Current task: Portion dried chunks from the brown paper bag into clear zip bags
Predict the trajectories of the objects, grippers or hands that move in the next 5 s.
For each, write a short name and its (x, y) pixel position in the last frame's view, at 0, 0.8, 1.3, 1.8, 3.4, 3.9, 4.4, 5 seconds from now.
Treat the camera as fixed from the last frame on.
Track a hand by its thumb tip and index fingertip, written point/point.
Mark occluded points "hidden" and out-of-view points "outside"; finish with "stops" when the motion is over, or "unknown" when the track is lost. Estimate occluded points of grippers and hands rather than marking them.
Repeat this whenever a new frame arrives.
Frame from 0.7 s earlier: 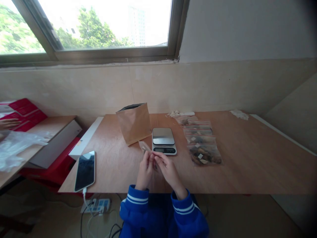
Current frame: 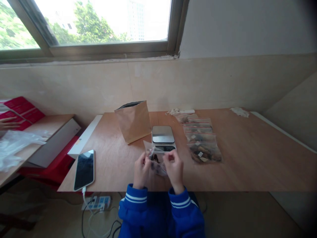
clear zip bag with white label: (157, 161) (148, 140) (150, 145) (148, 145) (148, 144) (146, 144) (147, 146) (148, 149)
handful of dark dried chunks: hidden hidden hidden hidden (151, 116) (131, 101) (132, 109) hidden
left hand: (148, 157)/(146, 164) (137, 140)/(147, 138) (140, 141)/(147, 140) (142, 142)/(144, 140) (142, 143)/(146, 142) (142, 144)/(145, 142) unknown
right hand: (165, 154)/(166, 158) (158, 137)/(153, 131) (149, 141)/(150, 137) (142, 139)/(141, 140) (151, 114)/(150, 111) (132, 102)/(127, 102) (133, 111)/(128, 113) (132, 118)/(133, 120)

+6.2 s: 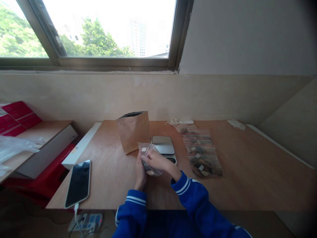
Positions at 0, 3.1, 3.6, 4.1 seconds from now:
brown paper bag: (134, 131) (135, 140) (136, 143) (133, 132)
right hand: (143, 156)/(142, 157) (136, 129)/(130, 129) (134, 131)/(133, 133) (157, 138)/(156, 138)

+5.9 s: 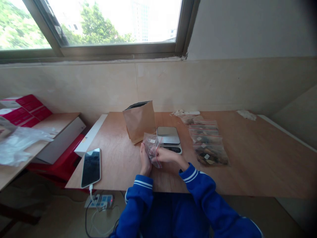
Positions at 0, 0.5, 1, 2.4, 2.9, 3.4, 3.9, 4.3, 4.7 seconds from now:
clear zip bag with white label: (152, 149) (153, 148) (154, 147) (152, 148) (155, 158) (149, 161) (148, 161) (150, 163) (150, 163)
clear zip bag with white label: (211, 155) (211, 155) (211, 155) (211, 155) (211, 155) (213, 156) (216, 157) (187, 171) (173, 162)
handful of dark dried chunks: hidden (158, 143) (137, 102) hidden hidden hidden hidden hidden hidden

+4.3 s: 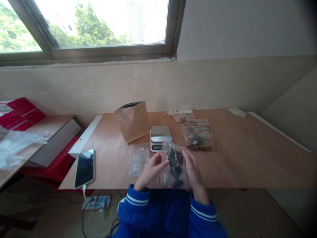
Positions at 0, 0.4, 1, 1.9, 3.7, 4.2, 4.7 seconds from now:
clear zip bag with white label: (174, 166) (160, 158) (154, 152) (142, 139) (142, 144) hidden hidden
left hand: (169, 161)/(168, 157) (158, 150)/(159, 153) (159, 150)/(158, 157) (138, 140)/(146, 137) (139, 144)/(141, 139) unknown
right hand: (182, 150)/(176, 149) (161, 155)/(159, 152) (161, 153)/(156, 153) (154, 127)/(152, 130) (141, 146)/(141, 142) (138, 146)/(139, 151) (140, 146)/(140, 149)

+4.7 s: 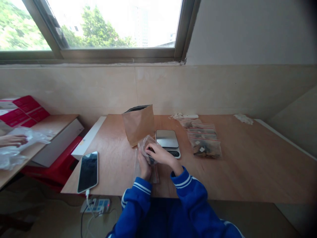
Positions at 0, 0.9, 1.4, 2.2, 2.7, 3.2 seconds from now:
handful of dark dried chunks: (150, 150) (151, 134) (137, 108) hidden hidden hidden
right hand: (146, 151)/(146, 154) (147, 130)/(147, 130) (134, 106)/(132, 106) (146, 115)/(143, 112) (146, 152)/(144, 149) (148, 160)/(142, 156)

